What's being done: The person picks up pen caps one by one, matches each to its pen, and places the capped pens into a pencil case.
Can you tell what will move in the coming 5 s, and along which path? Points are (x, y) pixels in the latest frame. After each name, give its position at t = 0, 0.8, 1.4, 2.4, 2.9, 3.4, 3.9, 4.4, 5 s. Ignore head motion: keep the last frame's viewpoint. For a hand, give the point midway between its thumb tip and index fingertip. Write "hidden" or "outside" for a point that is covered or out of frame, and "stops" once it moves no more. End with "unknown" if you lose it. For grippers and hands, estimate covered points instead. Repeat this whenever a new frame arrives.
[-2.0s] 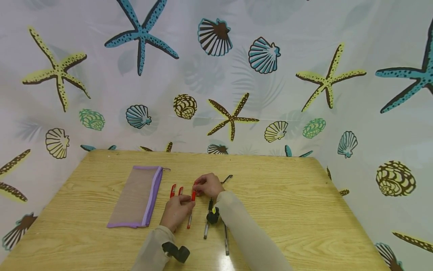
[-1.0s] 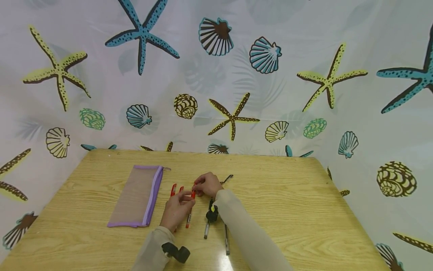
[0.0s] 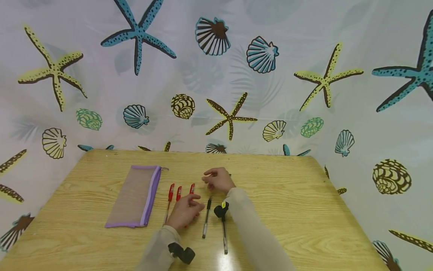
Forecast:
left hand: (205, 198) (210, 202) (210, 203) (211, 206) (210, 207) (210, 207) (210, 204) (212, 203) (212, 200)
right hand: (205, 175) (219, 175) (219, 178) (219, 181) (218, 184) (219, 185) (219, 184) (220, 181) (222, 174)

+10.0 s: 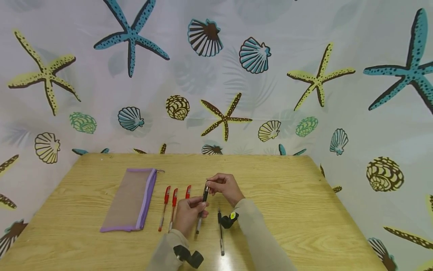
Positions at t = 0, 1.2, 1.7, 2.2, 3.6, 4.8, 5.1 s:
left hand: (207, 197) (206, 195) (207, 197) (207, 197) (206, 196) (216, 205) (218, 208)
right hand: (209, 180) (208, 179) (207, 180) (207, 182) (206, 185) (220, 173) (223, 173)

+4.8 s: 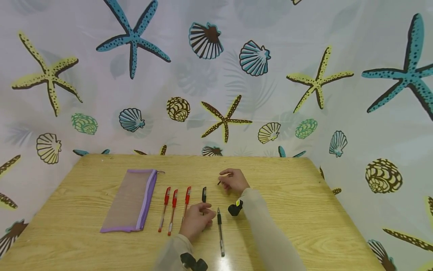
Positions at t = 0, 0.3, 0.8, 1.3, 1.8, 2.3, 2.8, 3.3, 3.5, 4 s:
left hand: (215, 206) (218, 209) (220, 213) (222, 216) (221, 218) (222, 216) (225, 215) (223, 212) stops

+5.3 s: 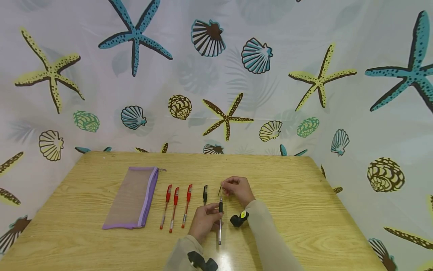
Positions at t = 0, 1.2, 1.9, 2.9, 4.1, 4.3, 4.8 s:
black pen with clear barrel: (221, 220) (219, 218) (219, 218) (220, 221) (218, 212) (218, 211) (216, 209)
clear pen cap with black clip: (221, 190) (221, 197) (221, 198) (221, 199) (220, 194) stops
left hand: (223, 205) (223, 203) (223, 203) (224, 205) (220, 200) stops

